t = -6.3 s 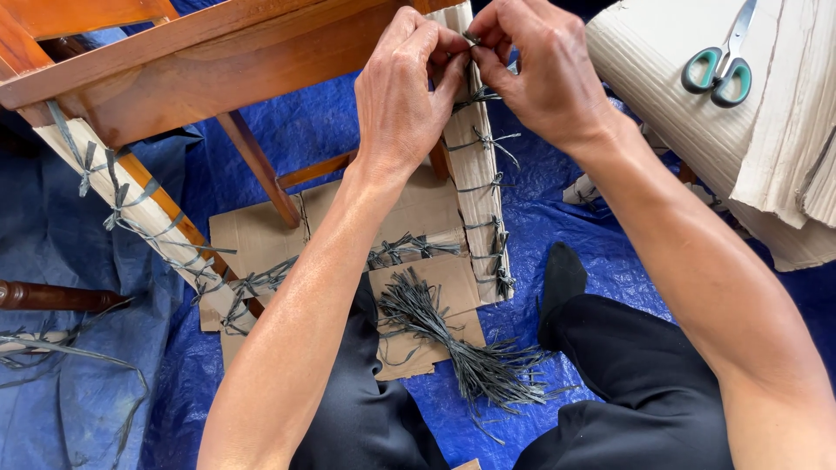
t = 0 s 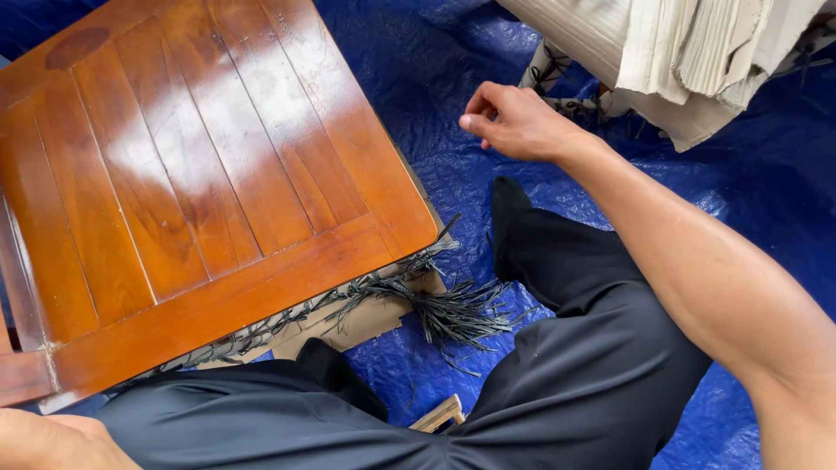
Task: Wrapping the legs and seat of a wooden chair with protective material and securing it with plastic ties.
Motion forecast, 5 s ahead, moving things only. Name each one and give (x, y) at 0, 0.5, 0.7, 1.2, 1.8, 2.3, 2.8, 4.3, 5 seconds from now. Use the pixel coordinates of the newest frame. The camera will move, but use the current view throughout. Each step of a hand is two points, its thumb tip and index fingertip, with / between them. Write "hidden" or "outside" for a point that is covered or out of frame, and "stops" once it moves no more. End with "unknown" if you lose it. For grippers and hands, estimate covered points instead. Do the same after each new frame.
glossy wooden chair: hidden hidden (200, 201) outside stops
teal-handled scissors: hidden hidden hidden outside outside outside outside (557, 304) (557, 304)
bundle of cardboard strips: (705, 46) (705, 46) (705, 46) (787, 46) outside (701, 242) (619, 277) (669, 288) (669, 288)
large corrugated cardboard sheet: (581, 33) (581, 33) (581, 33) (581, 33) (581, 33) (581, 33) (581, 33) (642, 16) (530, 156)
right hand: (462, 121)/(474, 119) (508, 97)/(523, 68) unknown

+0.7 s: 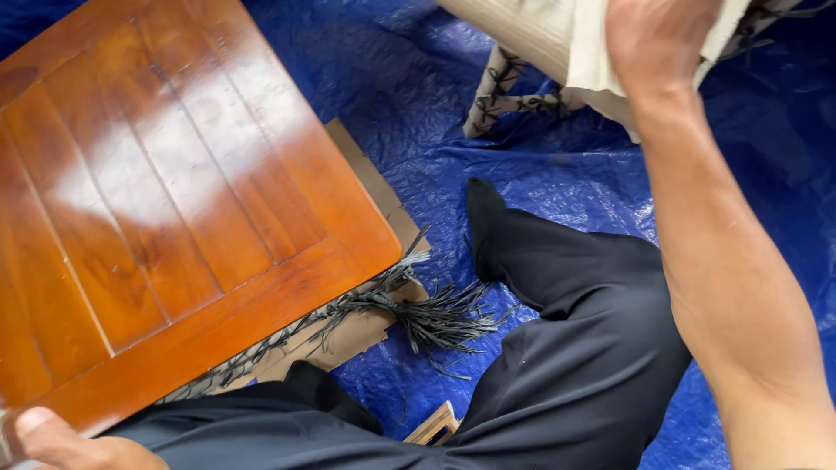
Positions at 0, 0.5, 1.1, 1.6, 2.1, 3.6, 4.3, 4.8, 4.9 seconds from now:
glossy wooden chair: (163, 215) outside stops
teal-handled scissors: hidden outside outside outside outside (539, 290) stops
bundle of cardboard strips: (601, 46) (696, 19) outside (667, 217) (592, 257) (630, 266) stops
large corrugated cardboard sheet: (522, 26) (522, 26) (522, 26) (522, 26) (522, 26) outside (485, 146) (204, 229) (228, 251)
left hand: (57, 447)/(60, 435) (374, 237)/(311, 179) (602, 79)/(598, 26) outside outside (525, 187)/(535, 189) (403, 235)/(373, 192) (314, 397)/(309, 375) (336, 389)/(333, 368)

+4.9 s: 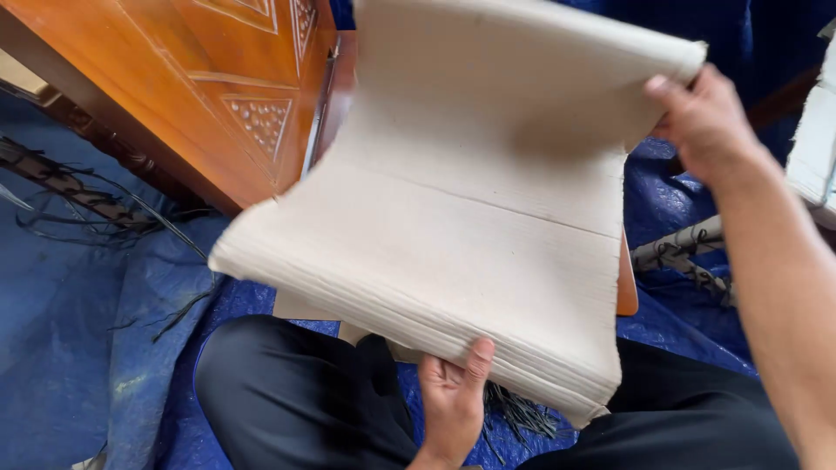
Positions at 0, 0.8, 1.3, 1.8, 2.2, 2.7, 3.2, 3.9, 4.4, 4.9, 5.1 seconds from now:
large corrugated cardboard sheet: (470, 202) (494, 190) (509, 206) (511, 133) (506, 126) (512, 153) (547, 193) (517, 173) (471, 177) (469, 168) (469, 169)
left hand: (482, 347)/(477, 333) (512, 351)/(508, 335) (490, 309)/(487, 315) (366, 154)/(346, 115) (342, 116)/(343, 67) (420, 194)/(385, 143) (437, 128)/(414, 87) (436, 169)/(414, 120) (387, 154)/(369, 113) (381, 155)/(362, 117) (380, 154)/(361, 118)
right hand: (658, 83)/(661, 66) (634, 143)/(645, 127) (686, 127)/(686, 130) (774, 137)/(746, 125) (762, 199)/(738, 186) (669, 332)/(664, 320) (568, 362)/(552, 342) (510, 310)/(501, 304) (444, 299)/(426, 306) (449, 301)/(435, 306) (453, 297)/(437, 305)

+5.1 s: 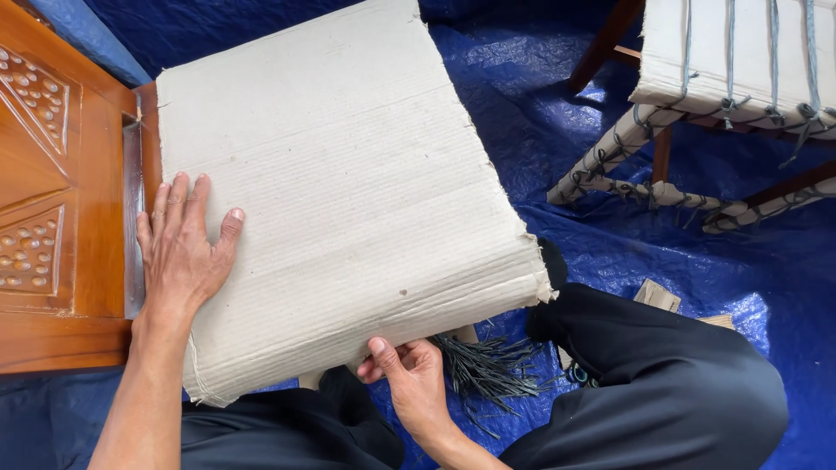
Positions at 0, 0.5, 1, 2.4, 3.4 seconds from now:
large corrugated cardboard sheet: (340, 196) (331, 196) (326, 193) (324, 232) (324, 232)
left hand: (239, 216)/(203, 181) (237, 215)/(195, 177) (266, 222)/(232, 185) outside (343, 449)/(342, 447)
right hand: (377, 340)/(367, 353) (407, 327)/(404, 315) (448, 308)/(441, 306) (303, 350)/(302, 348) (110, 385)/(88, 388)

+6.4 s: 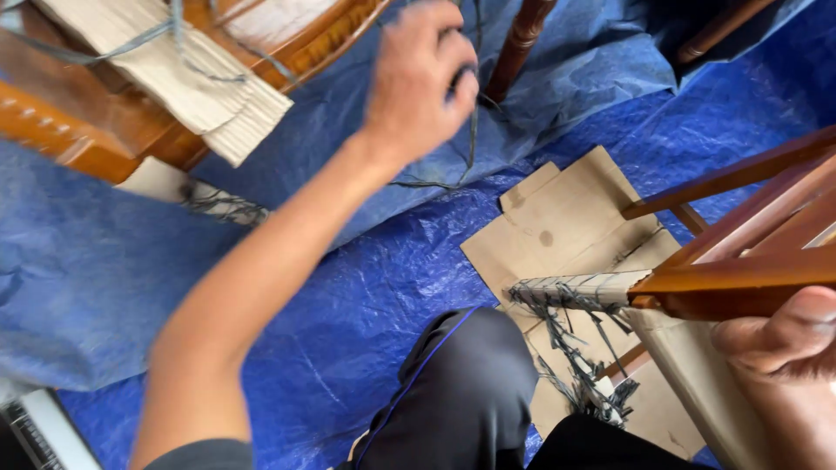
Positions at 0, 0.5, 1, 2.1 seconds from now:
long gray plastic string: (468, 157) (411, 138) (386, 129) (578, 402)
left hand: (473, 74)/(464, 57) (456, 93)/(459, 57) (400, 160)/(401, 149) unknown

